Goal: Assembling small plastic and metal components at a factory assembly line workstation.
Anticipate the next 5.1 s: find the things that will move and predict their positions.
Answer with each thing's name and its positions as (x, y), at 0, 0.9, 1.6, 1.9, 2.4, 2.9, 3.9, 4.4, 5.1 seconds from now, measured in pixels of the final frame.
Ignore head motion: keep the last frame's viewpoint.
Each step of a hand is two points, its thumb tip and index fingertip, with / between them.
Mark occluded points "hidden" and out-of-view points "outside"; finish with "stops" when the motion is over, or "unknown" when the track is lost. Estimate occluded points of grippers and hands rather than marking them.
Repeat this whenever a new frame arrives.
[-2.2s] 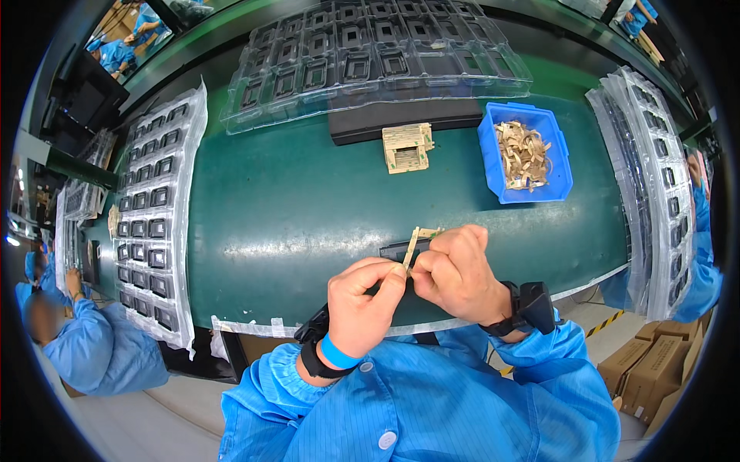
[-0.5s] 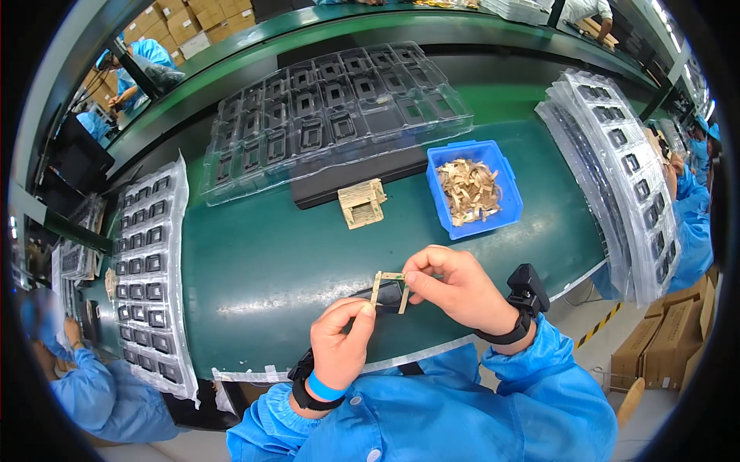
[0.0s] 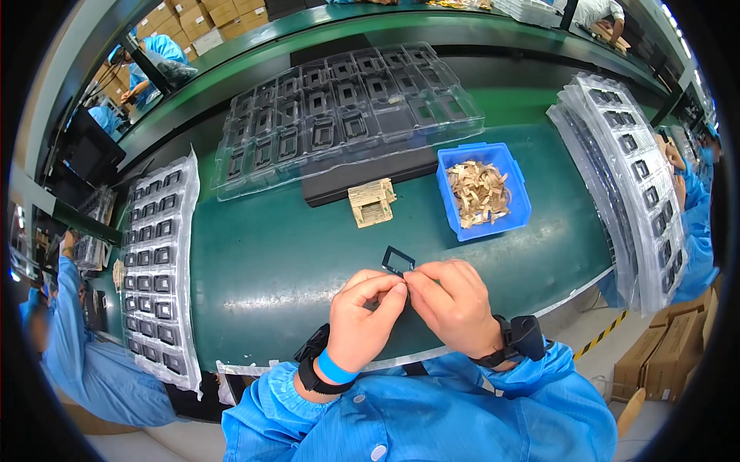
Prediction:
black plastic housing: (387, 295) (387, 295) (387, 295) (387, 295) (395, 295) (400, 305) stops
black adhesive frame with tan backing: (399, 262) (503, 212) (473, 232) (420, 263) (393, 286) (388, 299) stops
left hand: (399, 291)/(403, 286) (455, 226)/(453, 222) (461, 232)/(456, 239) (399, 263)/(399, 264) (374, 313)/(360, 284) (373, 326)/(359, 295) (375, 326)/(372, 315) (375, 326)/(367, 309) (375, 326)/(372, 315)
right hand: (415, 293)/(413, 278) (521, 226)/(522, 221) (483, 254)/(488, 244) (449, 259)/(457, 245) (412, 281)/(414, 281) (404, 296)/(408, 294) stops

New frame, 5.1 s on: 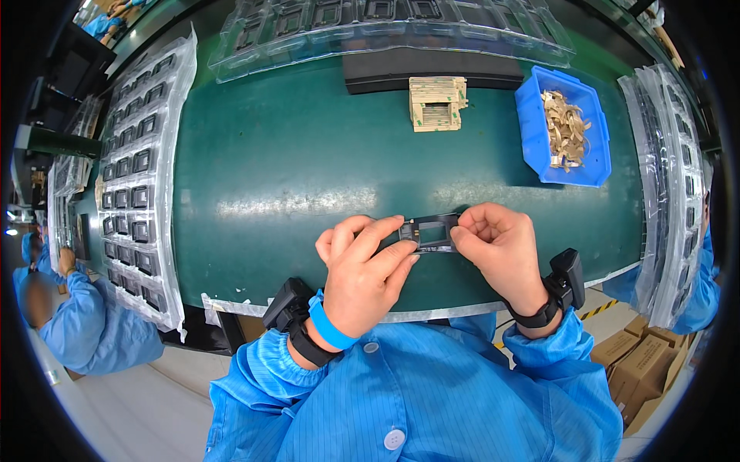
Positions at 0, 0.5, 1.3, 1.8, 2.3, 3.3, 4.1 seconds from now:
black plastic housing: (427, 234) (427, 234) (427, 233) (424, 222) (427, 228) (428, 230) (412, 235)
black adhesive frame with tan backing: (432, 233) (431, 233) (431, 232) (427, 219) (428, 223) (428, 225) (412, 234)
left hand: (408, 263)/(409, 248) (407, 262)/(414, 237) (406, 261)/(418, 231) (419, 261)/(404, 215) (407, 205)/(412, 186) (419, 208)/(417, 196) (399, 268)/(415, 254)
right hand: (456, 233)/(457, 231) (455, 234)/(458, 231) (455, 233)/(457, 230) (465, 217)/(466, 205) (450, 213)/(450, 200) (446, 208)/(450, 207) (455, 247)/(435, 231)

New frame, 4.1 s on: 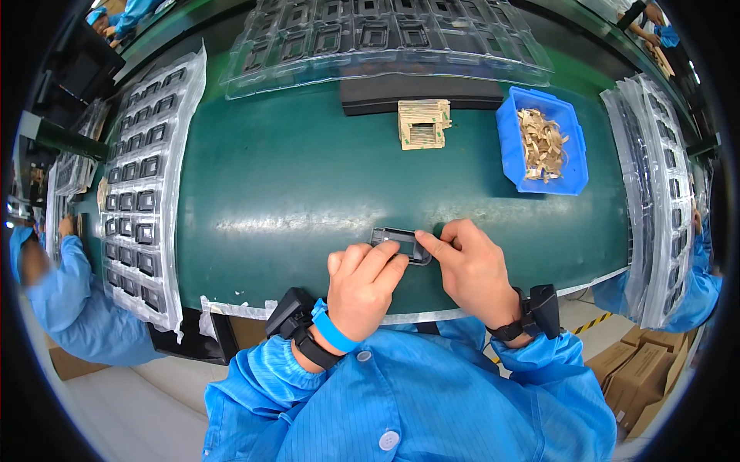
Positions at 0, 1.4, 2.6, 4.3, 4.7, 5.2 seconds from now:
black plastic housing: (400, 245) (402, 250) (414, 250) (406, 241) (411, 241) (425, 249)
black adhesive frame with tan backing: (400, 244) (402, 249) (414, 250) (406, 241) (411, 241) (425, 249)
left hand: (389, 276)/(403, 262) (393, 280)/(406, 268) (395, 243)/(396, 233) (403, 267)/(392, 226) (409, 269)/(401, 239) (422, 279)/(411, 251)
right hand: (441, 256)/(422, 241) (418, 242)/(413, 239) (419, 241)/(419, 233) (425, 258)/(423, 233) (422, 250)/(422, 232) (430, 235)/(443, 228)

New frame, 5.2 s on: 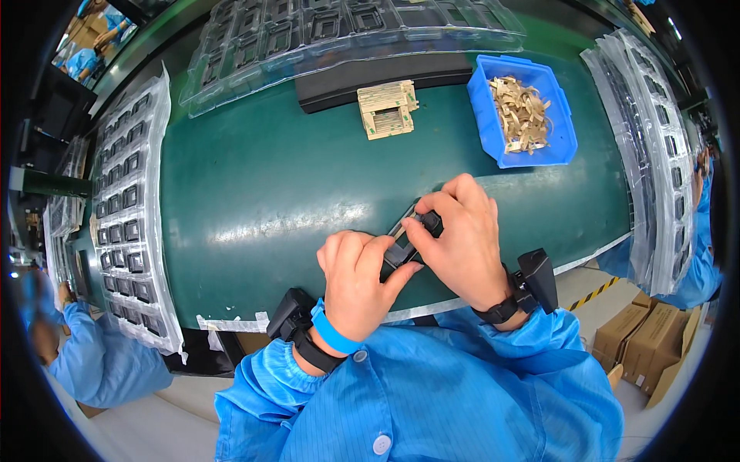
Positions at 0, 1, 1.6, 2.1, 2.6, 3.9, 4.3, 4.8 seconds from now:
black plastic housing: (408, 240) (403, 237) (404, 235) (402, 237) (395, 235) (404, 230) (415, 147) (418, 8)
black adhesive frame with tan backing: (408, 240) (405, 236) (409, 234) (399, 235) (396, 234) (401, 229) (412, 153) hidden
left hand: (411, 271)/(393, 244) (412, 272)/(404, 236) (412, 269)/(400, 229) (393, 265)/(364, 211) (396, 263)/(353, 199) (397, 260)/(360, 199) (404, 267)/(352, 206) (398, 253)/(375, 211)
right hand: (411, 226)/(425, 216) (425, 221)/(427, 220) (419, 240)/(422, 235) (537, 108)/(541, 108) (430, 247)/(401, 239) (435, 219)/(424, 203) (433, 146)/(445, 145) (420, 14)/(436, 18)

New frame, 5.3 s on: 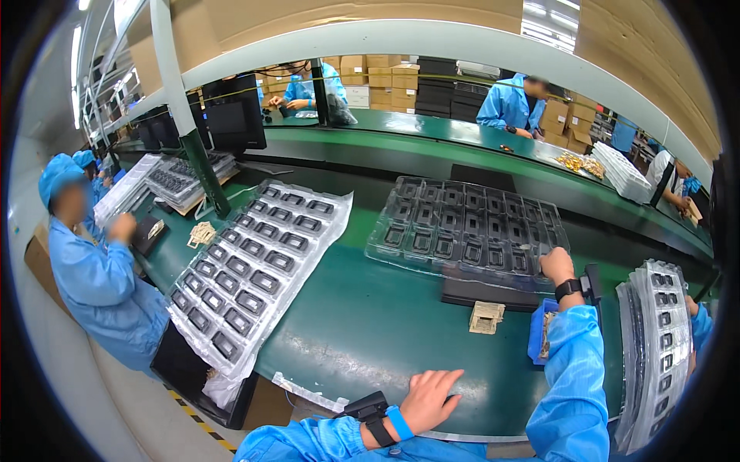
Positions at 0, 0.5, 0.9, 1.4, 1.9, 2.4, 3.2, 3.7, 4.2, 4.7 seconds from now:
black plastic housing: hidden (468, 381) (455, 388) stops
black adhesive frame with tan backing: hidden hidden hidden (479, 324) (474, 337) (473, 361) (483, 369) stops
right hand: (541, 261)/(548, 263) (470, 386)/(477, 383) (479, 361)/(481, 355) (479, 342)/(481, 337) (483, 351)/(481, 342) (474, 377)/(478, 372) (474, 388)/(480, 382) (477, 391)/(483, 382) (478, 391)/(484, 384) (475, 393)/(484, 390)

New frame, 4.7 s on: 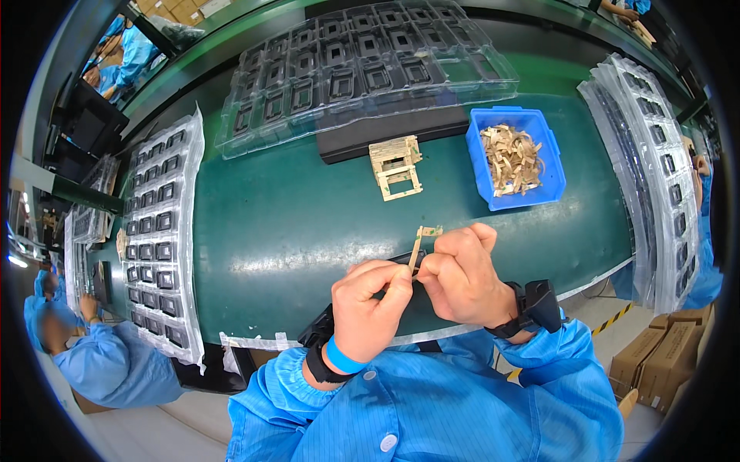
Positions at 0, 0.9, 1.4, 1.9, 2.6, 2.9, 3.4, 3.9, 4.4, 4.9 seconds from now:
black adhesive frame with tan backing: (424, 243) (433, 243) (453, 218) (474, 206) (545, 194) (490, 202) (434, 248) (418, 256) (406, 269) (407, 269)
left hand: (406, 278)/(408, 274) (405, 263)/(412, 267) (453, 240)/(451, 234) (470, 230)/(472, 225) (494, 179)/(487, 175) (477, 195)/(473, 209) (413, 246)/(411, 251) (383, 291)/(371, 256) (392, 299)/(383, 276) (392, 299)/(388, 286)
right hand: (419, 277)/(426, 274) (472, 223)/(456, 215) (471, 238)/(477, 223) (483, 239)/(491, 228) (566, 207)/(569, 205) (501, 241)/(511, 228) (457, 246)/(462, 233) (436, 252)/(441, 252) (423, 266)/(429, 267) (425, 264)/(428, 264)

